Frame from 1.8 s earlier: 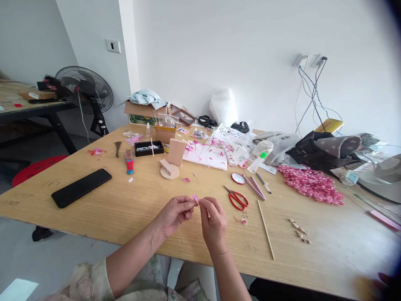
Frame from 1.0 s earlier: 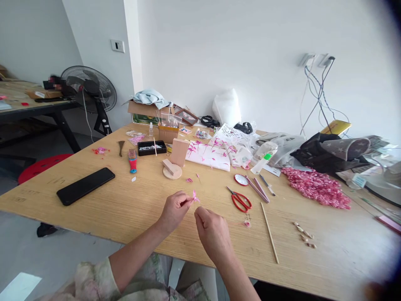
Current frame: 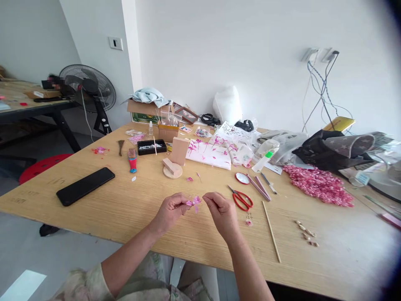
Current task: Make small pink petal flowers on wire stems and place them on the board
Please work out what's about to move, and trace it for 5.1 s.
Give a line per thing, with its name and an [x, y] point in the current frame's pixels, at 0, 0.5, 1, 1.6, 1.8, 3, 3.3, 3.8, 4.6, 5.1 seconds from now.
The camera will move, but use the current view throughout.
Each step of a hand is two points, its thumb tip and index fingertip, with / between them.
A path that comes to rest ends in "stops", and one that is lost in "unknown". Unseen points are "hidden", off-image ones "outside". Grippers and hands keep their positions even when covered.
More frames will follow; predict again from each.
pink petal flower on wire stem: [195, 202] [197, 213] [185, 194] [184, 197] [181, 197] [174, 190] [182, 193] [189, 196] [192, 195] [194, 196]
small pink petal: [191, 180] [191, 180] [191, 180] [191, 180] [191, 180] [201, 185] [198, 204] [193, 205] [194, 200] hidden
left hand: [192, 205]/[194, 211] [194, 215]/[195, 223] [184, 196]/[185, 203] [182, 202]/[183, 209] [180, 202]/[182, 208] [173, 194]/[175, 198] [181, 197]/[183, 202] [191, 201]/[191, 206] [193, 198]/[195, 202] [196, 199]/[197, 203]
right hand: [205, 198]/[202, 203] [202, 198]/[200, 204] [196, 211]/[193, 219] [197, 211]/[196, 218] [212, 195]/[210, 194] [206, 184]/[203, 184] [204, 206]/[196, 206] [201, 209]/[190, 208] [199, 202]/[195, 205] [198, 200]/[195, 203]

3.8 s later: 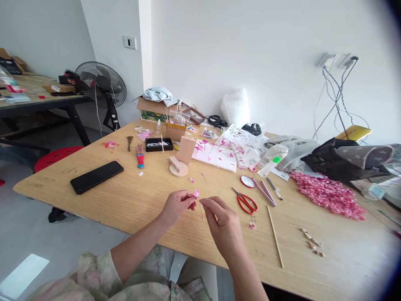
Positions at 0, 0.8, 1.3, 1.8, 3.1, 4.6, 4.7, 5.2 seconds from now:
pink petal flower on wire stem: [196, 194] [198, 193] [200, 194] [200, 196] [194, 194] [208, 212] [207, 208] [195, 191]
left hand: [198, 198]/[197, 203] [199, 196]/[201, 200] [202, 197]/[203, 201] [203, 197]/[202, 204] [192, 196]/[194, 201] [206, 213]/[206, 220] [205, 210]/[207, 216] [193, 194]/[195, 197]
right hand: [208, 206]/[196, 205] [205, 200]/[201, 203] [204, 198]/[201, 201] [203, 199]/[200, 202] [202, 205]/[203, 199] [211, 194]/[211, 202] [210, 195]/[211, 202] [194, 213]/[192, 222]

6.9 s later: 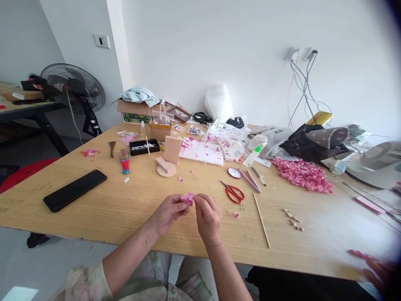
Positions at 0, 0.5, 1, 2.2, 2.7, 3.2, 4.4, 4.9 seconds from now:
pink petal flower on wire stem: [189, 199] [185, 194] [171, 186] [179, 185] [180, 189] [172, 187] [167, 190] [181, 201]
small pink petal: [180, 178] [180, 178] [180, 178] [180, 178] [180, 178] [180, 178] [185, 171] [210, 191]
left hand: [190, 205]/[190, 205] [184, 200]/[184, 204] [169, 192]/[168, 190] [179, 191]/[180, 190] [182, 194]/[182, 194] [173, 193]/[173, 191] [168, 194]/[169, 195] [178, 204]/[181, 209]
right hand: [196, 201]/[190, 199] [235, 214]/[231, 212] [248, 216]/[239, 210] [180, 197]/[177, 195] [179, 200]/[178, 201] [198, 203]/[194, 204] [185, 169]/[184, 171] [222, 199]/[211, 192]

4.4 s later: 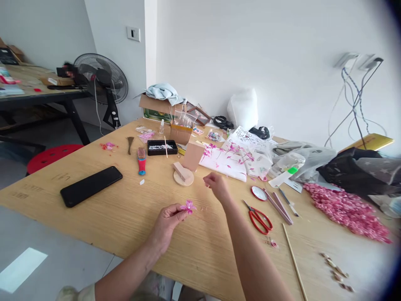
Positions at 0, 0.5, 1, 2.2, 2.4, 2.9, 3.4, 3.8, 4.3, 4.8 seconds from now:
pink petal flower on wire stem: [189, 207] [209, 230] [231, 247] [232, 256] [233, 252] [240, 266] [243, 278] [242, 283] [233, 258] [228, 247]
small pink petal: [206, 183] [252, 230] [265, 255] [240, 256] hidden hidden hidden hidden hidden [290, 289]
left hand: [189, 212]/[189, 214] [205, 235]/[207, 241] [228, 252]/[230, 253] [232, 255]/[235, 260] [231, 256]/[234, 261] [236, 263]/[238, 270] [237, 272]/[241, 277] [237, 277]/[241, 282] [228, 260]/[233, 267] [226, 251]/[224, 258]
right hand: [206, 181]/[204, 183] [267, 242]/[249, 227] [263, 253]/[253, 249] [236, 252]/[234, 252] [256, 265]/[243, 242] [251, 261]/[245, 269] [248, 268]/[241, 273] [249, 269]/[244, 279] [271, 265]/[263, 271] [283, 287]/[278, 265]

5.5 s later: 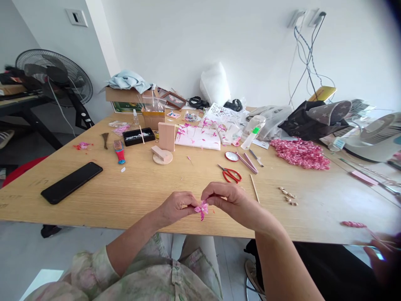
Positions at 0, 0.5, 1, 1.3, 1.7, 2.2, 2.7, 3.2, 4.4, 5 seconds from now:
pink petal flower on wire stem: [202, 209] [205, 216] [205, 216] [204, 214] [204, 212] [201, 204] [201, 205] [190, 185] [196, 184] [192, 181]
left hand: [200, 210]/[204, 213] [204, 219]/[208, 220] [202, 214]/[204, 216] [203, 214]/[205, 215] [203, 211]/[203, 214] [198, 205]/[201, 209] [199, 204]/[200, 209] [192, 188]/[194, 191] [193, 186]/[196, 190] [189, 185]/[192, 189]
right hand: [208, 199]/[204, 205] [204, 202]/[202, 205] [204, 206]/[204, 218] [204, 203]/[204, 216] [203, 204]/[204, 216] [206, 198]/[195, 197] [202, 195]/[196, 199] [201, 201]/[200, 208] [197, 205]/[194, 212] [196, 200]/[197, 209]

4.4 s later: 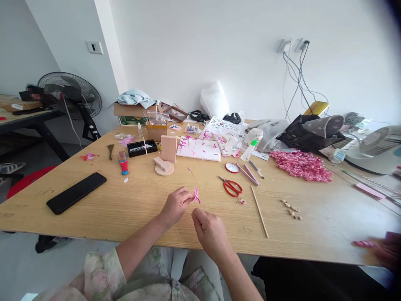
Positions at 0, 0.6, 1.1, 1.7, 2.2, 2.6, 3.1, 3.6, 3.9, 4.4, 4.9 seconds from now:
pink petal flower on wire stem: [196, 196] [193, 193] [193, 195] [198, 207] [197, 205] [196, 196] [196, 193] [194, 188] [198, 189] [199, 192] [202, 193]
left hand: [194, 197]/[197, 202] [190, 196]/[193, 200] [191, 200]/[193, 203] [197, 208]/[201, 212] [196, 208]/[199, 212] [196, 198]/[198, 202] [196, 197]/[197, 199] [195, 191]/[197, 192] [199, 192]/[200, 193] [198, 195]/[201, 197] [199, 197]/[204, 198]
right hand: [198, 217]/[194, 225] [197, 212]/[198, 221] [210, 204]/[207, 200] [198, 201]/[194, 203] [206, 195]/[204, 195] [198, 215]/[196, 224] [204, 204]/[205, 212] [209, 209]/[205, 210] [204, 203]/[202, 197] [201, 196]/[199, 197] [202, 197]/[200, 197]

